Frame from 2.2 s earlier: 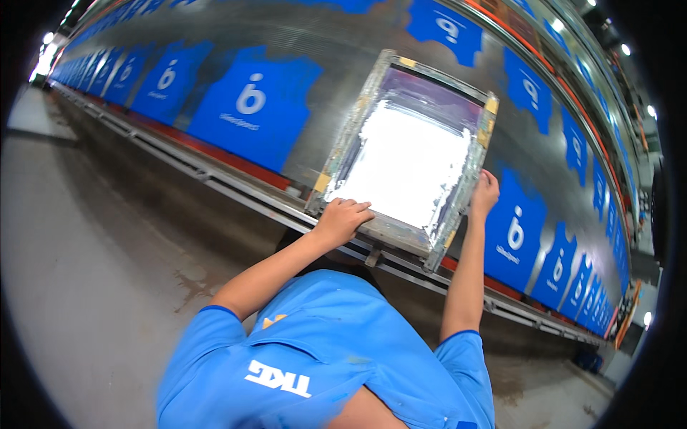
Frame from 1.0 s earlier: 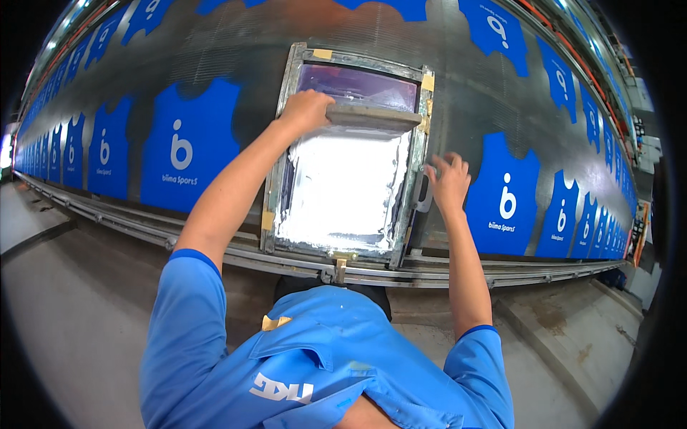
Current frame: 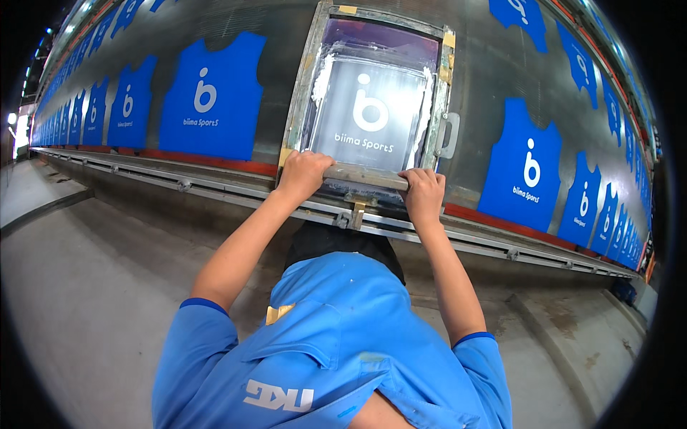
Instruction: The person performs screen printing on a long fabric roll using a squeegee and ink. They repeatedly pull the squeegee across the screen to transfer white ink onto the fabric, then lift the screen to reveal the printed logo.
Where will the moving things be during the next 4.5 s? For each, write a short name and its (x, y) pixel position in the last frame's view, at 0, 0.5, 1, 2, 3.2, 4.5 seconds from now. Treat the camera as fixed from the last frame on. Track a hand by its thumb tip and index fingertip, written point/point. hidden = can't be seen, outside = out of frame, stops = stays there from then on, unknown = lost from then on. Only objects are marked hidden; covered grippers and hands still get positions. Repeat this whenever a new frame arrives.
metal screen printing frame: (368, 105) (368, 105) (368, 105) (368, 105) (389, 108) (370, 119)
wooden squeegee: (363, 177) (388, 95) (396, 63) (381, 154) (380, 190) (385, 67)
left hand: (320, 172)/(332, 163) (339, 99)/(345, 88) (350, 66)/(356, 54) (364, 161)/(343, 139) (342, 189)/(364, 179) (346, 71)/(349, 58)
right hand: (405, 184)/(404, 173) (424, 115)/(435, 105) (431, 82)/(444, 74) (399, 167)/(417, 154) (480, 107)/(476, 105) (447, 108)/(455, 91)

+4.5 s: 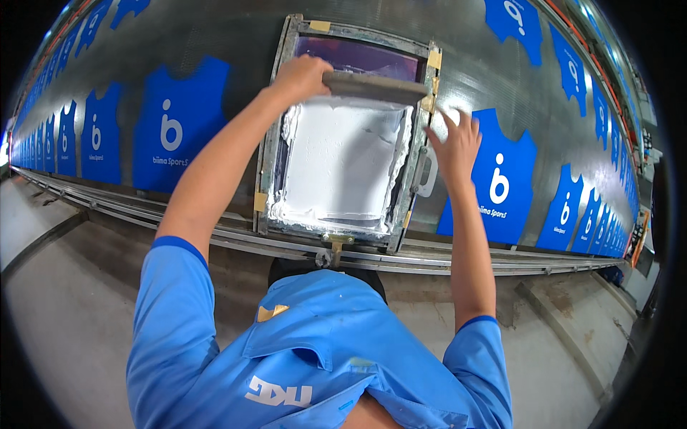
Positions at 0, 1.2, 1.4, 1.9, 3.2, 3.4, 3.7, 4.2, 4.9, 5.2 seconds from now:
metal screen printing frame: (349, 134) (349, 134) (349, 134) (349, 134) (349, 134) (349, 134) (349, 134) (371, 130) (351, 133) (356, 130)
wooden squeegee: (368, 87) (339, 233) (343, 215) (372, 79) (354, 188) (369, 155) (381, 102) (367, 173) (343, 206) (346, 210)
left hand: (327, 91)/(330, 78) (292, 228)/(307, 217) (291, 215)/(309, 202) (327, 81)/(332, 66) (337, 195)/(318, 172) (354, 162)/(328, 140) (360, 112)/(352, 92) (332, 173)/(349, 165) (307, 209)/(312, 196) (304, 213)/(316, 200)
right hand: (429, 129)/(439, 112) (384, 235)/(380, 228) (390, 222)/(387, 214) (410, 95)/(423, 77) (376, 198)/(388, 184) (420, 155)/(427, 143) (427, 163)/(427, 159) (449, 125)/(447, 121) (433, 140)/(429, 138) (439, 144)/(435, 141)

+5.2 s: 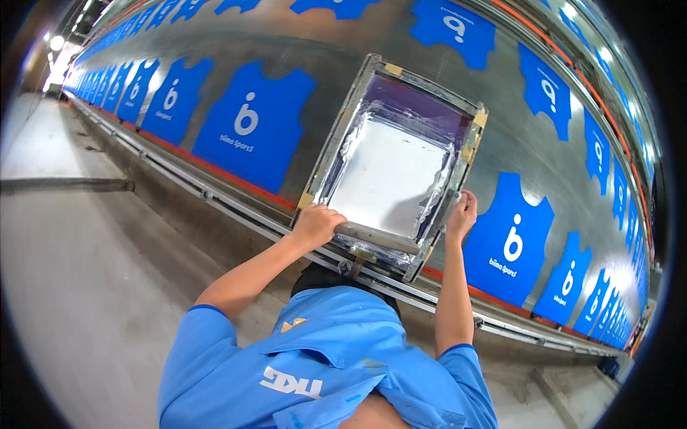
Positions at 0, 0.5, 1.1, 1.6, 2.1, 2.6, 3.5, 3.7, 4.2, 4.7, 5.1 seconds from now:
metal screen printing frame: (392, 166) (387, 168) (387, 168) (387, 168) (387, 168) (387, 168) (387, 168) (387, 168) (369, 172) (397, 164) (390, 165)
wooden squeegee: (368, 235) (412, 124) (395, 172) (359, 238) (420, 126) (404, 156) (380, 205) (394, 176) (385, 137) (376, 230) (369, 229)
left hand: (330, 229)/(343, 220) (376, 123)/(382, 111) (359, 165)/(363, 157) (314, 234)/(335, 220) (378, 120)/(384, 108) (366, 146)/(371, 138) (366, 205)/(356, 185) (377, 180)/(366, 159) (360, 137)/(367, 129) (338, 235)/(363, 223) (338, 229)/(340, 215)
right hand: (463, 193)/(460, 190) (460, 169)/(472, 152) (423, 190)/(434, 186) (392, 262)/(389, 246) (449, 148)/(460, 139) (434, 175)/(444, 169) (395, 218)/(413, 209) (439, 183)/(446, 180) (433, 186)/(432, 183) (472, 172)/(470, 167) (468, 180)/(464, 177)

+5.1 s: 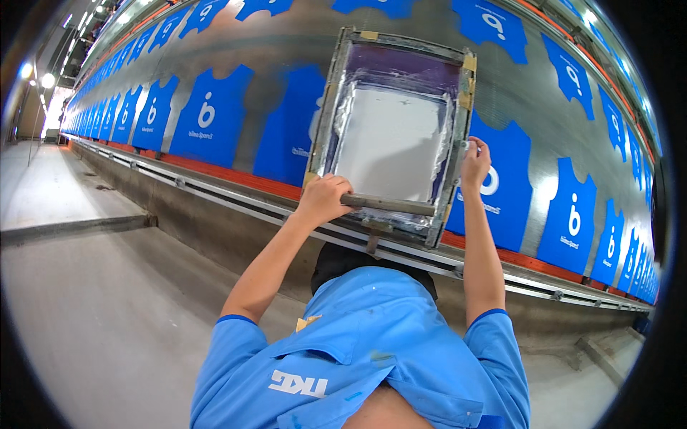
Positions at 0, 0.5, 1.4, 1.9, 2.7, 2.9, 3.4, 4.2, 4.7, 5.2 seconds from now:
metal screen printing frame: (393, 137) (390, 151) (387, 143) stops
wooden squeegee: (381, 205) (379, 215) (406, 119) (374, 217) (411, 82) (411, 95) (379, 204) (387, 165) (382, 175) (407, 116)
left hand: (350, 209)/(350, 194) (340, 214)/(351, 205) (366, 117)/(370, 107) (328, 215)/(344, 199) (365, 80)/(367, 70) (365, 93)/(369, 82) (338, 198)/(348, 189) (373, 167)/(357, 150) (367, 179)/(345, 160) (391, 128)/(390, 106)
right hand: (474, 141)/(470, 139) (467, 163)/(464, 162) (441, 136)/(451, 127) (413, 232)/(410, 220) (457, 97)/(459, 87) (446, 112)/(458, 103) (419, 217)/(420, 209) (408, 177)/(417, 166) (403, 182)/(410, 175) (453, 178)/(454, 173)

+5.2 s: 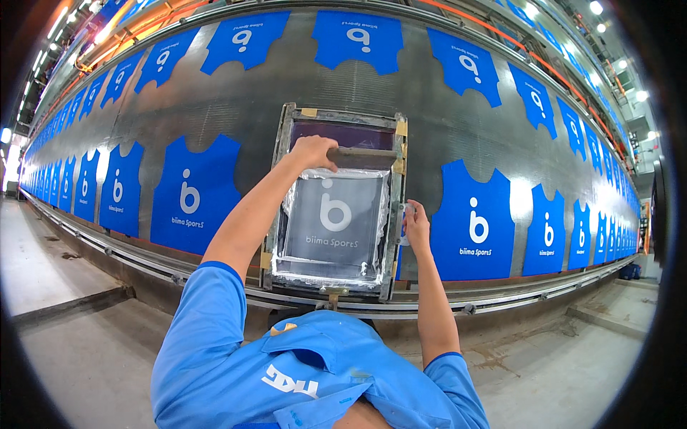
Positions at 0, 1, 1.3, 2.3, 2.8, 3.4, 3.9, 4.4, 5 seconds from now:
metal screen printing frame: (335, 202) (341, 223) (341, 191) (339, 180) stops
wooden squeegee: (352, 157) (345, 277) (340, 280) (345, 105) (332, 235) (345, 168) (348, 113) (340, 242) (359, 222)
left hand: (337, 172)/(334, 150) (320, 282)/(320, 272) (294, 283)/(307, 272) (309, 117)/(310, 106) (295, 238)/(302, 227) (303, 174)/(305, 166) (308, 116)/(312, 106) (305, 243)/(308, 233) (344, 230)/(323, 220)
right hand: (408, 208)/(408, 203) (413, 206)/(411, 203) (434, 185)/(430, 182) (376, 114)/(384, 102) (370, 239)/(368, 228) (380, 174)/(388, 166) (380, 122)/(389, 112) (378, 247)/(377, 236) (378, 231)/(390, 218)

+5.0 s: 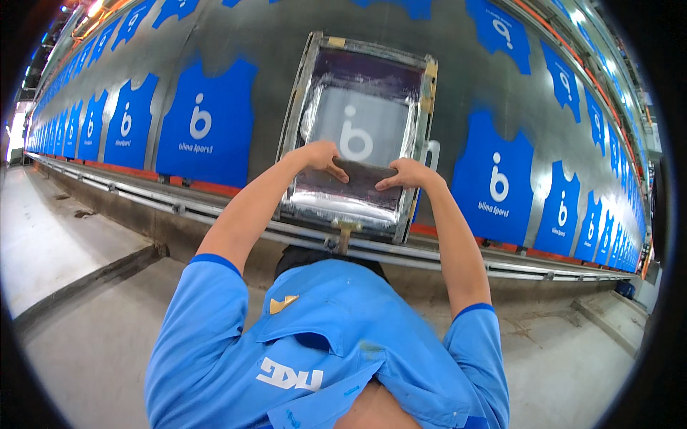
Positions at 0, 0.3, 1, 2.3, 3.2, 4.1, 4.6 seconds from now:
metal screen printing frame: (359, 137) (359, 137) (371, 131) (338, 128) stops
wooden squeegee: (362, 177) (380, 115) (370, 180) (363, 114) (351, 182) (373, 87) (359, 141)
left hand: (346, 184)/(326, 171) (368, 125)/(350, 108) (342, 185)/(356, 174) (325, 122)/(327, 110) (309, 176)/(319, 168) (325, 89)/(332, 72) (316, 135)/(321, 130)
right hand: (379, 189)/(393, 177) (440, 159)/(446, 156) (442, 125)/(439, 122) (425, 158)/(431, 148) (391, 194)/(393, 182) (409, 103)/(420, 90) (396, 154)/(403, 143)

